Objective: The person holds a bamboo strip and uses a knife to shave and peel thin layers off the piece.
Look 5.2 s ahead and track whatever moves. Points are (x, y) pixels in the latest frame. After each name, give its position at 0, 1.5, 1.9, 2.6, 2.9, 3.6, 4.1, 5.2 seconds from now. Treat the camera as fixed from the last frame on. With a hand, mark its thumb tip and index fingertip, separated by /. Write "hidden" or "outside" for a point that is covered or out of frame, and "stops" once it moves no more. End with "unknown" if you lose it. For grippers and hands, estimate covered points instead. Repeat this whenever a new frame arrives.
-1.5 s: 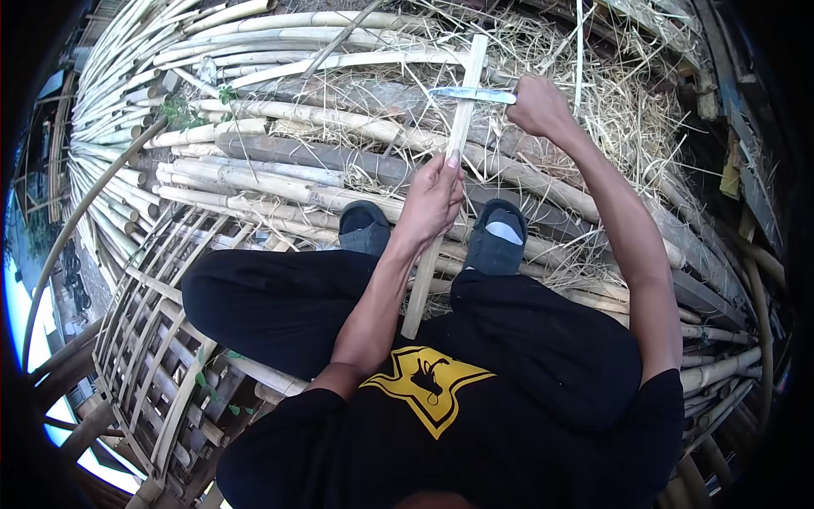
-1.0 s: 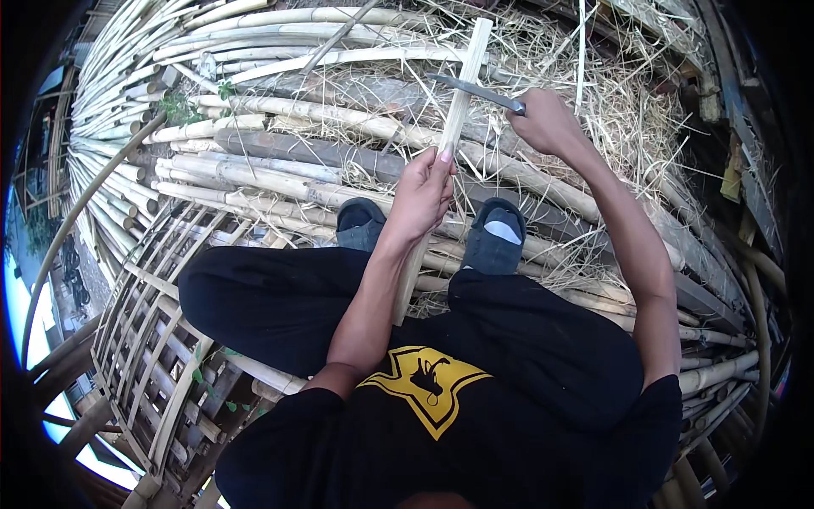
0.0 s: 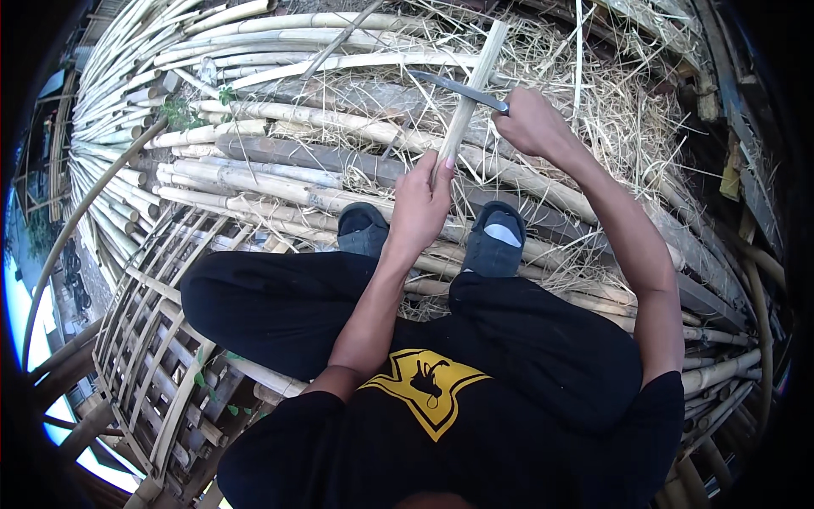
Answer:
flat bamboo strip: (449, 153) (435, 140) (456, 148) (445, 115) (473, 112) (447, 112) (457, 113) (457, 107)
knife with black handle: (483, 98) (585, 76) (490, 99) (503, 94) (488, 113) (464, 165) (481, 137) (485, 119)
left hand: (450, 164)/(447, 178) (438, 158)/(447, 171) (436, 153)/(462, 162) (460, 177)/(456, 187) (475, 183)/(471, 191) (467, 194)/(449, 190) (473, 203)/(458, 196) (461, 173)/(473, 174)
right hand: (506, 115)/(519, 124) (567, 73)/(571, 96) (458, 110)/(474, 126) (487, 113)/(499, 127) (459, 126)/(471, 144) (478, 171)/(491, 174) (495, 145)/(504, 146) (507, 130)/(502, 122)

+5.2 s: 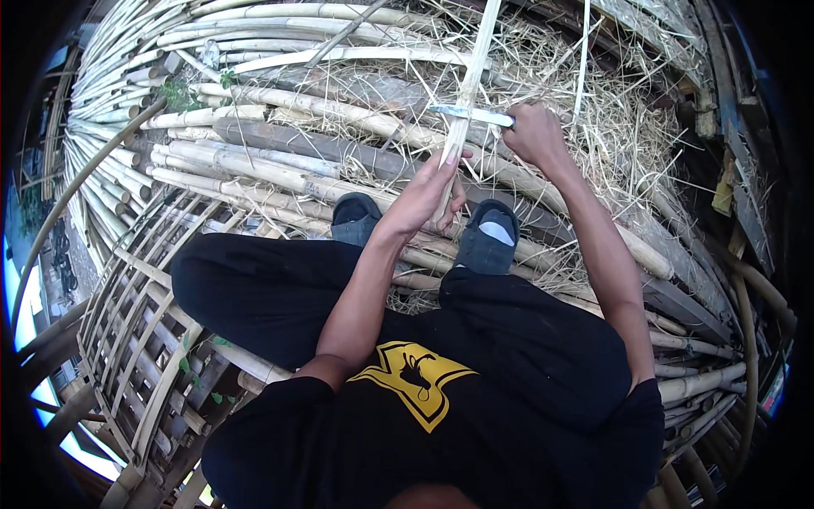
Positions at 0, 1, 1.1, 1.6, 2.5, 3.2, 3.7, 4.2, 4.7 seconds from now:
flat bamboo strip: (466, 102) (454, 110) (453, 110) (454, 112) (443, 109) (445, 111) (443, 114) (441, 117) (445, 121)
knife with black handle: (490, 117) (480, 133) (477, 134) (473, 129) (566, 75) (455, 152) (451, 157) (474, 140) (461, 167)
left hand: (464, 166)/(475, 168) (450, 156)/(450, 177) (450, 155)/(450, 177) (452, 155)/(455, 174) (448, 158)/(452, 179) (458, 171)/(453, 179) (465, 195)/(451, 181) stops
right hand: (511, 129)/(506, 121) (497, 141)/(491, 135) (495, 140)/(491, 134) (476, 153)/(503, 160) (539, 90)/(562, 114) (472, 163)/(486, 157) (471, 162)/(486, 161) (479, 152)/(500, 162) (480, 175)/(492, 173)

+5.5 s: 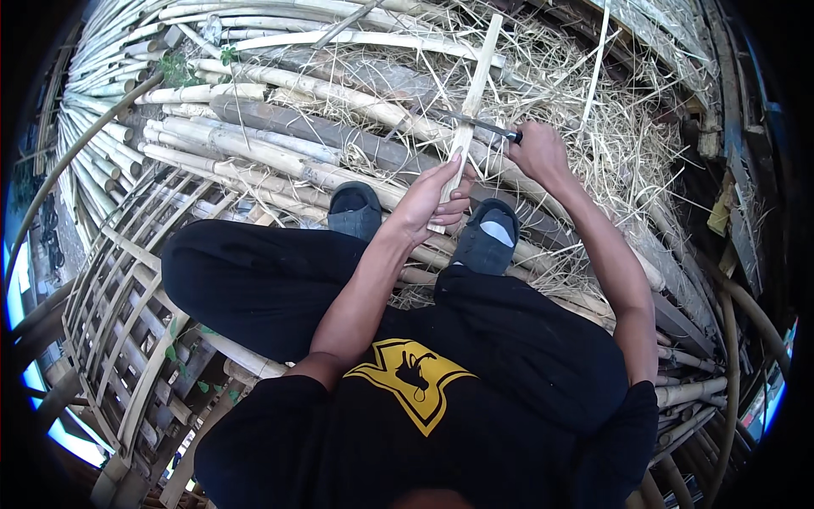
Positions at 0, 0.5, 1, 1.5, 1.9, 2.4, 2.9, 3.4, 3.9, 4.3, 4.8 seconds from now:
flat bamboo strip: (467, 121) (468, 132) (480, 140) (478, 145) (471, 144) (467, 166) (460, 168) (463, 155) (408, 55) (444, 107) (440, 115)
knife with black handle: (496, 130) (475, 151) (485, 162) (482, 163) (476, 176) (471, 186) (467, 171) (471, 156) (486, 148) (496, 130) (483, 131)
left hand: (461, 163)/(476, 177) (458, 173)/(481, 182) (469, 174)/(493, 183) (464, 174)/(487, 179) (459, 170)/(463, 183) (445, 192)/(468, 211) (433, 188)/(469, 198) (476, 216)/(466, 183) (432, 65)/(455, 84) (321, 89)/(419, 101) (379, 88)/(394, 10)
right hand: (518, 143)/(523, 144) (490, 169)/(502, 172) (497, 184)/(508, 189) (500, 185)/(511, 189) (492, 191)/(507, 195) (487, 201)/(501, 203) (483, 189)/(495, 198) (488, 177)/(495, 190) (494, 167)/(498, 183) (502, 151)/(504, 162) (496, 160)/(499, 172)

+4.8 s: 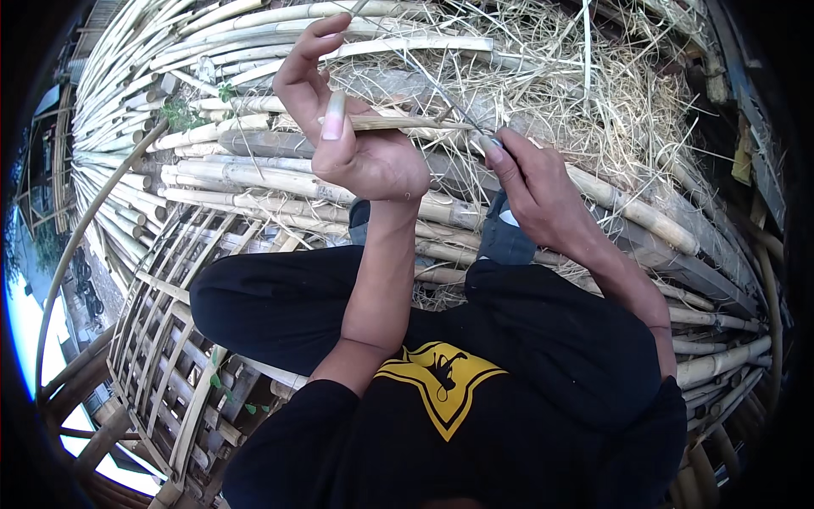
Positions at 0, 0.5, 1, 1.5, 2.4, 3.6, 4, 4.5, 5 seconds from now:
flat bamboo strip: (404, 123) (395, 125) (399, 124) (421, 142) (403, 129) (515, 148) (478, 114) (480, 113) (479, 106)
knife with black handle: (473, 123) (458, 127) (459, 128) (473, 146) (515, 100) (619, 63) (544, 104) (481, 147) (514, 117)
left hand: (336, 114)/(333, 32) (364, 118)/(342, 28) (381, 120)/(327, 32) (402, 126)/(316, 45) (325, 135)/(351, 95) (469, 204)/(463, 202) (478, 166)/(473, 189) (467, 172)/(465, 180) (478, 162)/(472, 177)
right hand: (491, 151)/(500, 161) (481, 151)/(487, 186) (477, 152)/(491, 172) (485, 156)/(496, 164) (512, 127)/(522, 154) (594, 67)/(588, 79) (541, 116)/(544, 128) (516, 142)/(526, 141) (514, 125)/(520, 137)

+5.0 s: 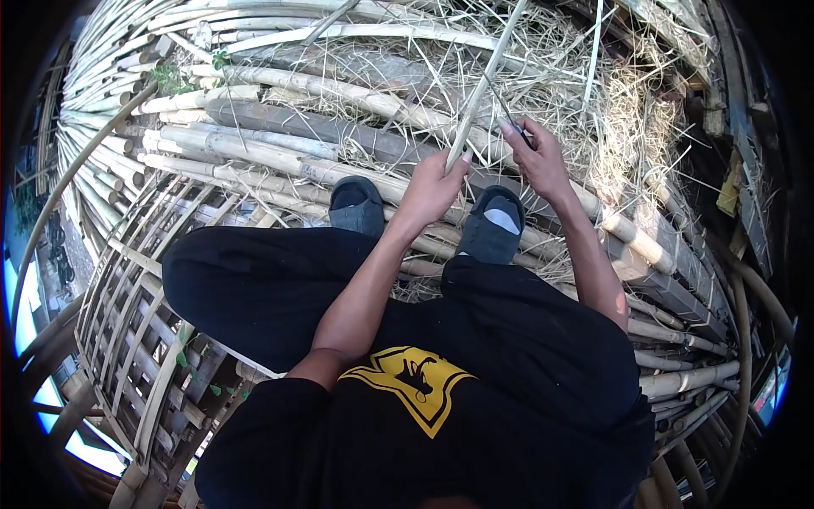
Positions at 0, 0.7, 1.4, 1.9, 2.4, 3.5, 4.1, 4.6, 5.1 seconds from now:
flat bamboo strip: (474, 102) (490, 105) (505, 119) (474, 142) (470, 138) (461, 142) (451, 163) (458, 150) (469, 163)
knife with black handle: (509, 117) (481, 119) (592, 76) (512, 106) (488, 142) (495, 116) (665, 98) (491, 120) (658, 95)
left hand: (467, 157)/(458, 171) (470, 158)/(473, 170) (481, 167)/(478, 193) (476, 154)/(481, 166) (468, 157)/(463, 156) (461, 152)/(455, 155) (457, 170)/(448, 178) (463, 160)/(454, 165) (469, 173)/(458, 187)
right hand: (508, 125)/(512, 138) (501, 135)/(513, 139) (588, 81)/(568, 95) (506, 114)/(510, 137) (502, 150)/(516, 152) (517, 128)/(527, 141) (661, 110)/(656, 123) (510, 134)/(523, 146) (652, 107)/(643, 119)

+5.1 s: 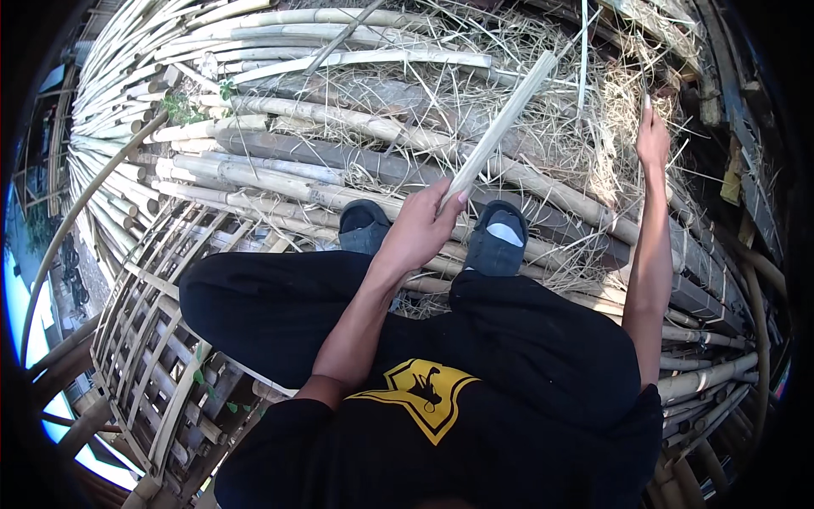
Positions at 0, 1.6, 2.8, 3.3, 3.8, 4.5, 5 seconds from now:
flat bamboo strip: (463, 181) (449, 156) (467, 188) (458, 183) (449, 143) (470, 115) (485, 123)
knife with black handle: (646, 89) (485, 128) (582, 88) (496, 151) (508, 172) (495, 125) (470, 178)
left hand: (463, 190)/(455, 204) (456, 168)/(455, 185) (465, 195)/(458, 212) (461, 190)/(449, 184) (449, 184)/(429, 135) (485, 186)/(471, 194) (471, 189)/(465, 190)
right hand: (641, 103)/(635, 116) (502, 143)/(517, 156) (585, 97)/(583, 117) (502, 173)/(508, 157) (488, 193)/(494, 191) (503, 150)/(501, 161) (488, 190)/(503, 194)

